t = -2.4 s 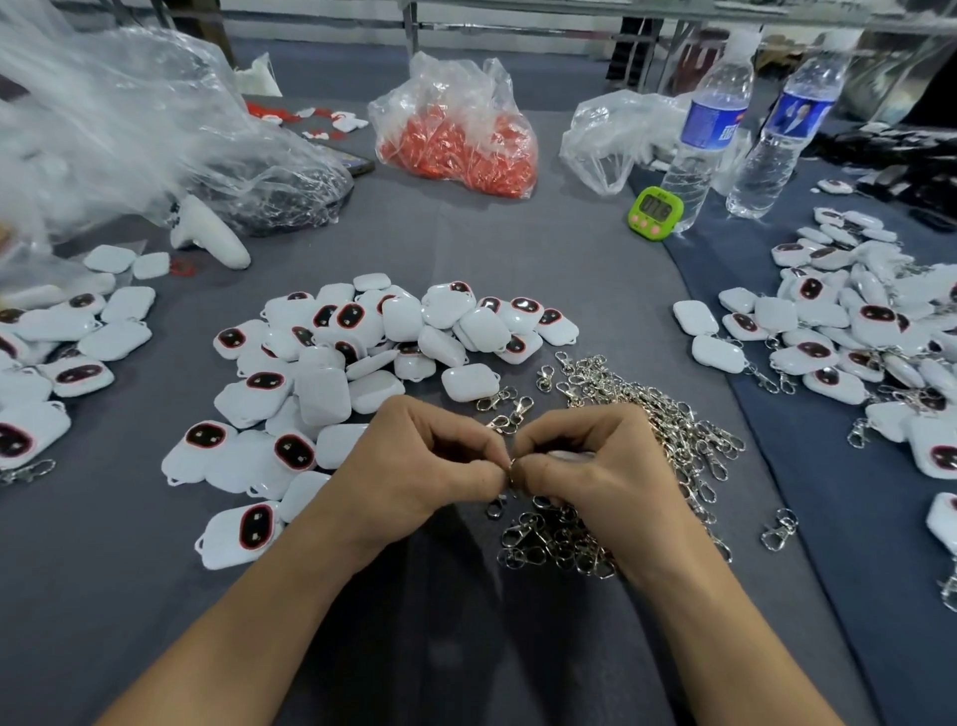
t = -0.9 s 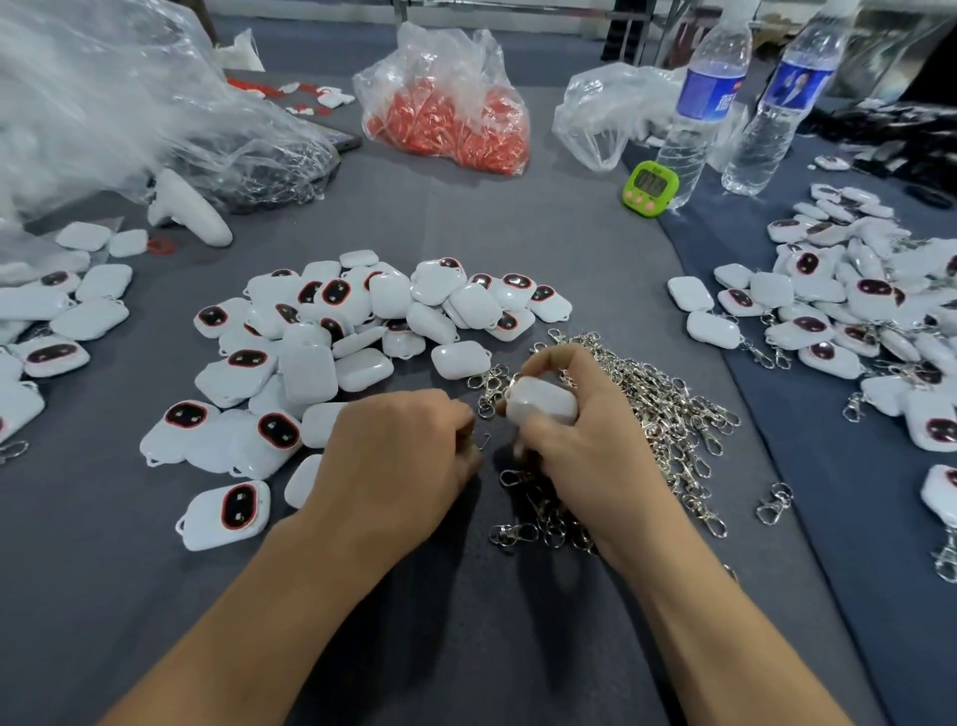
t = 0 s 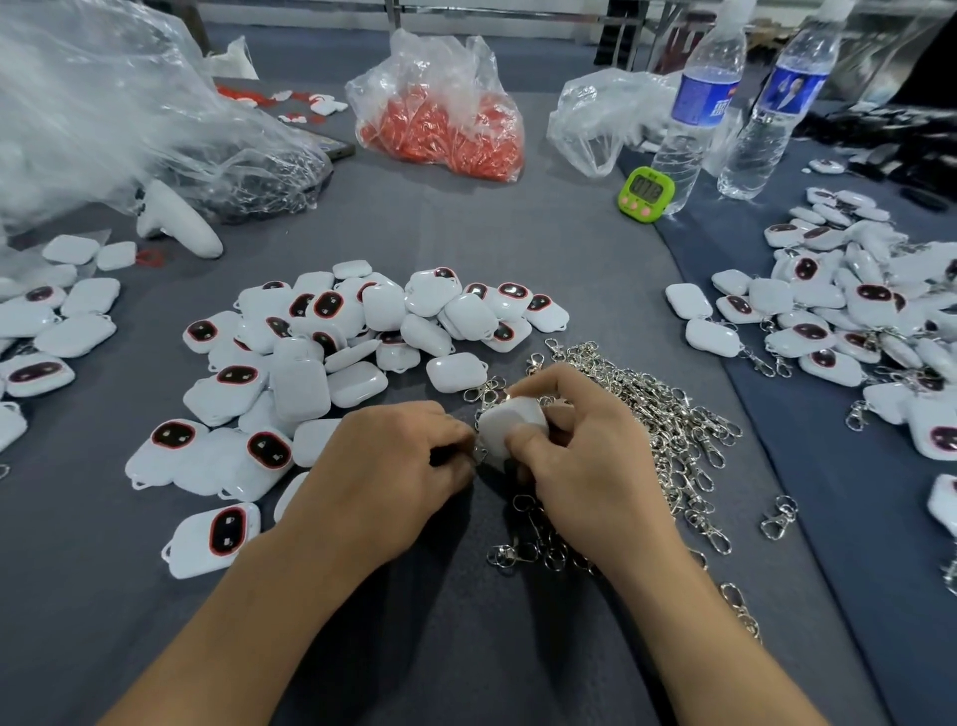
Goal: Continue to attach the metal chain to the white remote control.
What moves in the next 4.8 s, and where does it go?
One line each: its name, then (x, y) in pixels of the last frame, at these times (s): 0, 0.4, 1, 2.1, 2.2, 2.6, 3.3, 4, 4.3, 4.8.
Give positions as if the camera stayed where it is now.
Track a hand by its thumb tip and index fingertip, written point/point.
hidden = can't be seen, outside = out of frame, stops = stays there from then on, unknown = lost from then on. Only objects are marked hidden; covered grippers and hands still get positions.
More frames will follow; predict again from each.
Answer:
white remote control: (511, 427) (508, 435) (516, 421) (523, 413) (516, 422) (529, 403) (527, 411) (525, 408) (501, 421) (558, 393)
metal clasp chain: (477, 449) (475, 455) (480, 440) (503, 459) (485, 446) (502, 417) (491, 424) (495, 428) (478, 445) (496, 412)
left hand: (475, 451)/(479, 451) (476, 456)/(483, 451) (478, 442)/(484, 434) (506, 438)/(512, 451) (487, 448)/(481, 471) (507, 424)/(523, 406) (502, 430)/(513, 435) (505, 423)/(517, 443) (488, 445)/(455, 478) (463, 414)/(474, 390)
right hand: (514, 431)/(508, 405) (510, 441)/(502, 417) (520, 434)/(516, 405) (521, 417)/(521, 390) (515, 423)/(514, 396) (530, 399)/(525, 377) (530, 402)/(525, 384) (533, 399)/(520, 378) (500, 410)/(488, 385) (566, 386)/(549, 370)

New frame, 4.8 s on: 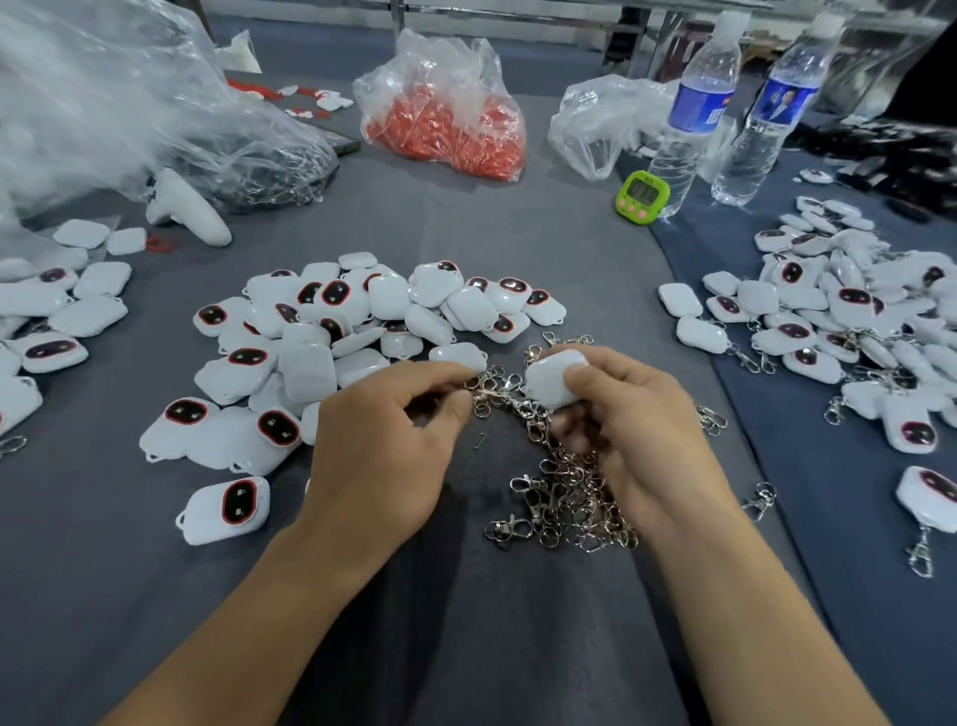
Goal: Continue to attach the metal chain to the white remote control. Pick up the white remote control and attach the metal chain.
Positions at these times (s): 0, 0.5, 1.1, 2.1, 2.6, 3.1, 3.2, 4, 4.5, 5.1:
white remote control: (556, 379) (825, 376) stops
white remote control: (458, 358) (463, 357) (427, 371) (537, 382) (544, 405) (539, 431) (540, 435) (544, 414) stops
metal clasp chain: hidden hidden (469, 388) (488, 395) (473, 389) (484, 420) (483, 425) (483, 398) stops
left hand: (466, 397)/(476, 374) (461, 410)/(467, 334) (431, 359)/(436, 361) (487, 411)/(485, 355) (482, 407)/(480, 328) (484, 429)/(520, 331) (479, 439)/(525, 339) (479, 425)/(494, 370) (481, 417)/(495, 372) (478, 415)/(509, 356)
right hand: (563, 374)/(547, 359) (526, 392)/(531, 338) (497, 404)/(481, 392) (525, 389)/(529, 367) (471, 404)/(486, 410) (487, 405)/(476, 411) (483, 409)/(472, 413) (491, 418)/(482, 408) (491, 410)/(495, 411) (488, 409)/(485, 408)

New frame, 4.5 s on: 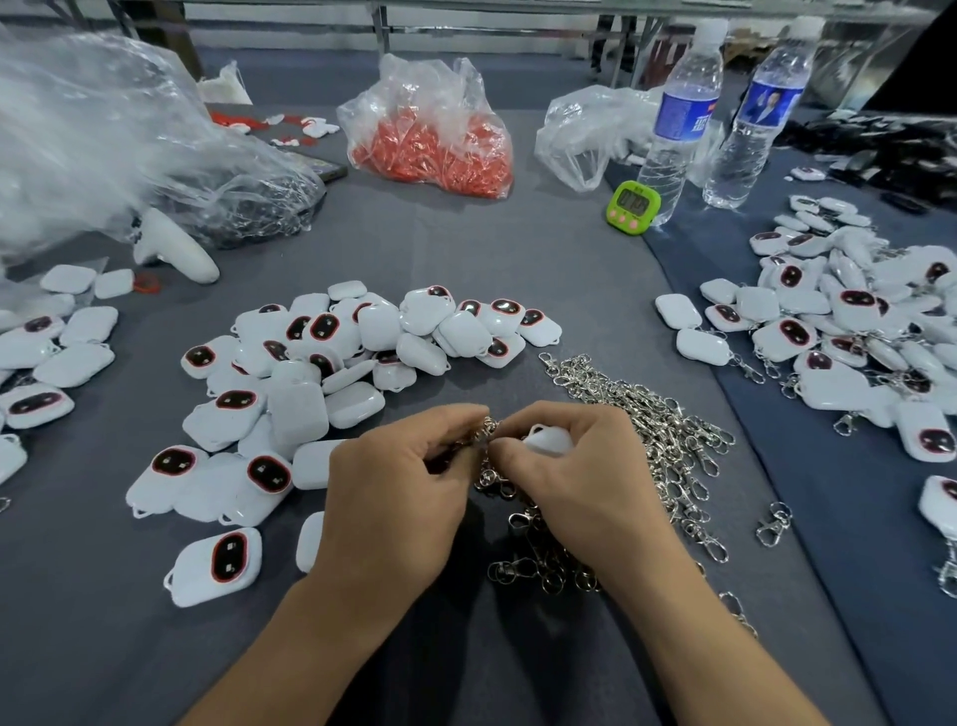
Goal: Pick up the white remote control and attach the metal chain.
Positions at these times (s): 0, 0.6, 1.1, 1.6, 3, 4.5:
white remote control: (549, 442) (550, 447) (563, 437) (568, 434) (557, 445) (534, 426)
metal clasp chain: (484, 433) (486, 435) (496, 435) (495, 431) (496, 448) (455, 462)
left hand: (479, 451)/(490, 405) (475, 450)/(503, 388) (493, 440)/(502, 405) (491, 430)/(505, 418) (493, 446)/(502, 431) (464, 455)/(443, 454)
right hand: (488, 444)/(491, 446) (484, 445)/(481, 444) (497, 425)/(500, 437) (499, 439)/(500, 431) (505, 450)/(497, 442) (530, 447)/(509, 408)

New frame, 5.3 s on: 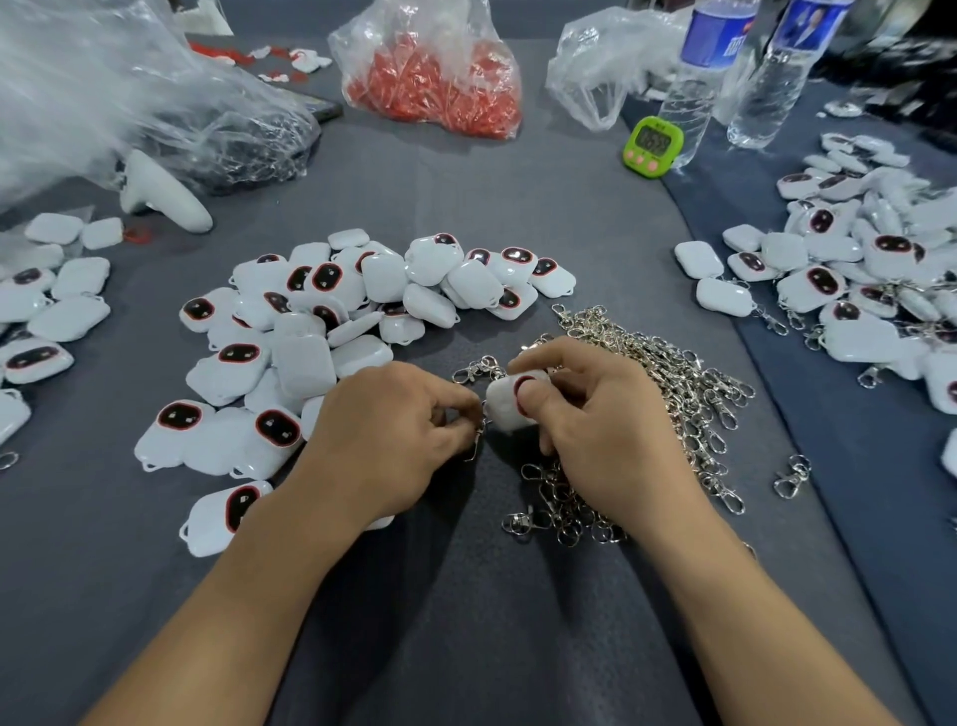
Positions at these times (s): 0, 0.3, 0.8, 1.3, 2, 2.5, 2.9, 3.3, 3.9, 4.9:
white remote control: (517, 401) (517, 404) (514, 412) (529, 388) (526, 378) (528, 372) (528, 381) (547, 365) (542, 372) (538, 381)
metal clasp chain: (480, 433) (480, 427) (479, 425) (490, 393) (494, 407) (490, 388) (491, 387) (500, 395) (496, 402) (500, 389)
white remote control: (377, 521) (381, 522) (389, 523) (397, 524) (395, 518) (404, 531) (425, 548) (437, 553) stops
left hand: (480, 422)/(487, 418) (479, 418)/(472, 416) (486, 420)/(475, 421) (486, 395)/(492, 367) (490, 389)/(495, 389) (482, 381)/(490, 381) (482, 399)/(477, 418) (502, 366)/(521, 370) (508, 377)/(519, 383) (504, 390)/(510, 401)
right hand: (525, 378)/(513, 376) (522, 385)/(506, 380) (524, 391)/(504, 389) (536, 376)/(518, 369) (529, 368)/(513, 359) (538, 365)/(522, 350) (538, 372)/(522, 361) (555, 356)/(536, 339) (545, 363)/(531, 346) (547, 365)/(524, 354)

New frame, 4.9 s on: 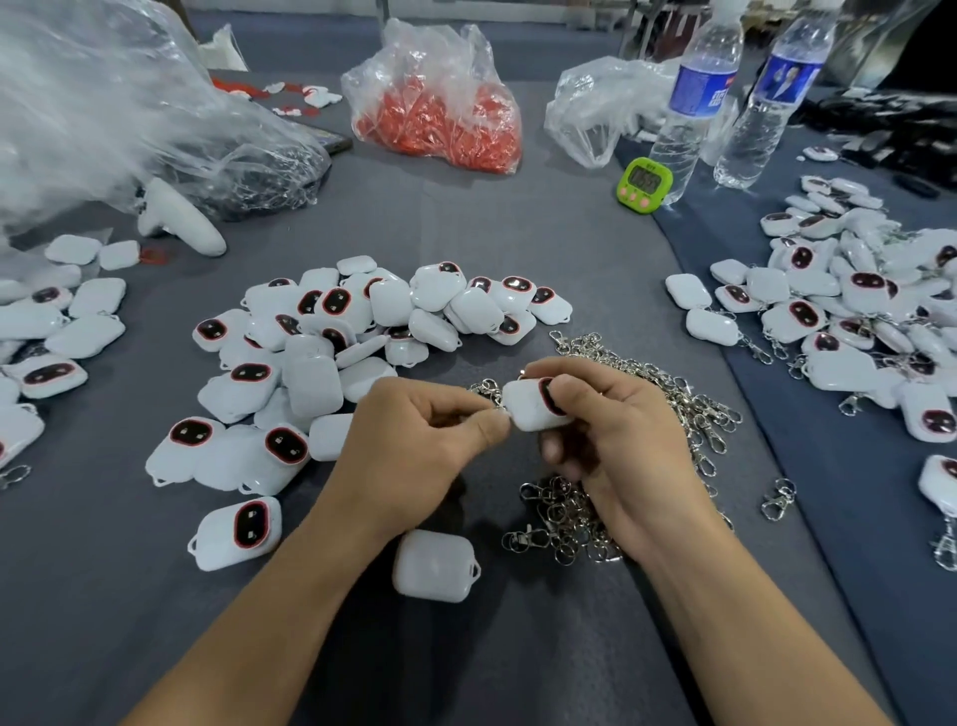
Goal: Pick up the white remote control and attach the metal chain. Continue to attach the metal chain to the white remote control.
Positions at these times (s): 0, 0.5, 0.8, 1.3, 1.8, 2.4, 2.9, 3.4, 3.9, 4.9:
white remote control: (537, 403) (519, 411) (539, 396) (527, 412) hidden hidden hidden hidden hidden hidden
metal clasp chain: (501, 410) (489, 429) (501, 402) (494, 423) hidden hidden hidden hidden hidden hidden
white remote control: (435, 566) (435, 566) (435, 566) (435, 566) (435, 566) (475, 496) (455, 414) (538, 374) (555, 382) (563, 403)
metal clasp chain: hidden hidden hidden hidden hidden (560, 387) (496, 397) (496, 401) (495, 416) (504, 410)
left hand: (505, 411)/(511, 422) (492, 424)/(458, 470) (501, 404)/(519, 421) (494, 423)/(476, 449) (504, 422)/(506, 433) (482, 512)/(509, 459) (469, 409)/(467, 388) (491, 415)/(503, 394) (497, 429)/(502, 424) (497, 419)/(509, 402)
right hand: (546, 388)/(524, 377) (523, 399)/(505, 385) (550, 387)/(527, 375) (544, 392)/(527, 377) (680, 323)/(664, 327) (571, 384)/(558, 382) (535, 414)/(504, 396) (537, 384)/(542, 370) (552, 398)/(539, 382) (508, 414)/(509, 417)

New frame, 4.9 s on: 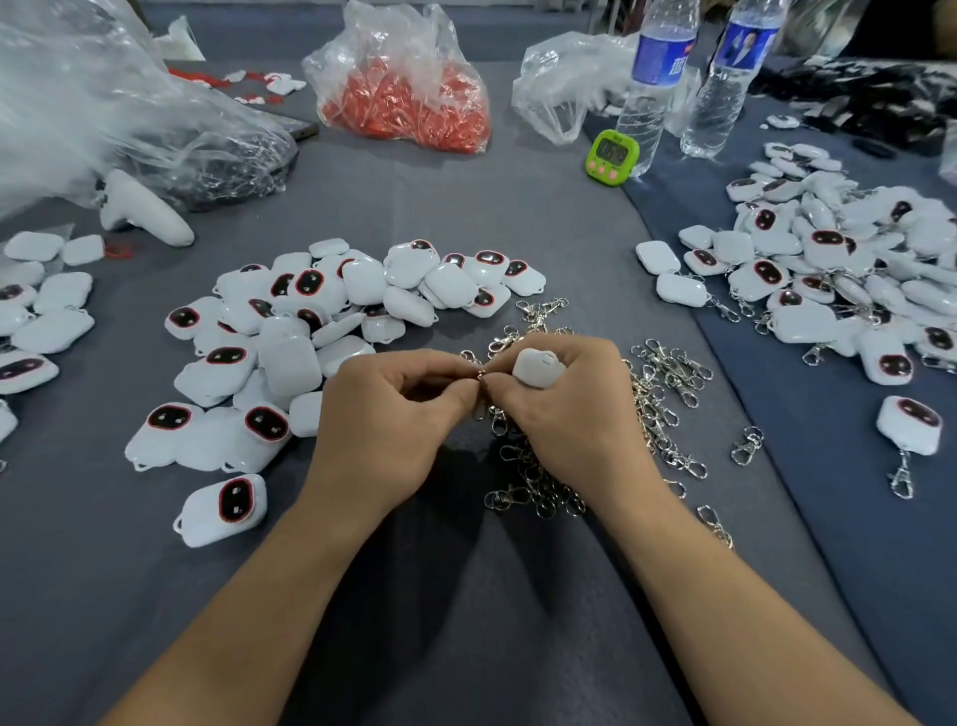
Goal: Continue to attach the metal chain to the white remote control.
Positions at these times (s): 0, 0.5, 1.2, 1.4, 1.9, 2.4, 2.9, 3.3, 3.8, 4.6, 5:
white remote control: (538, 367) (526, 382) (545, 373) (543, 374) (534, 379) (538, 376) (502, 371) (493, 392) (499, 382) (509, 369) (508, 358)
metal clasp chain: (480, 376) (477, 395) (488, 377) (486, 389) (475, 405) (463, 397) (461, 401) (463, 407) (465, 394) (473, 378) (476, 380)
left hand: (474, 386)/(484, 367) (471, 376)/(483, 373) (484, 385)/(492, 372) (474, 396)/(486, 379) (474, 413)/(483, 402) (451, 390)/(462, 383) (456, 405)/(455, 402) (465, 415)/(469, 410) (463, 397)/(466, 386) (477, 384)/(476, 360) (479, 373)/(479, 360)
right hand: (485, 381)/(485, 382) (482, 395)/(482, 406) (487, 383)/(486, 383) (492, 392)/(486, 392) (476, 403)/(470, 396) (506, 398)/(502, 367) (497, 377)/(501, 352) (500, 385)/(488, 375) (506, 381)/(495, 365) (514, 364)/(501, 353) (516, 356)/(504, 336)

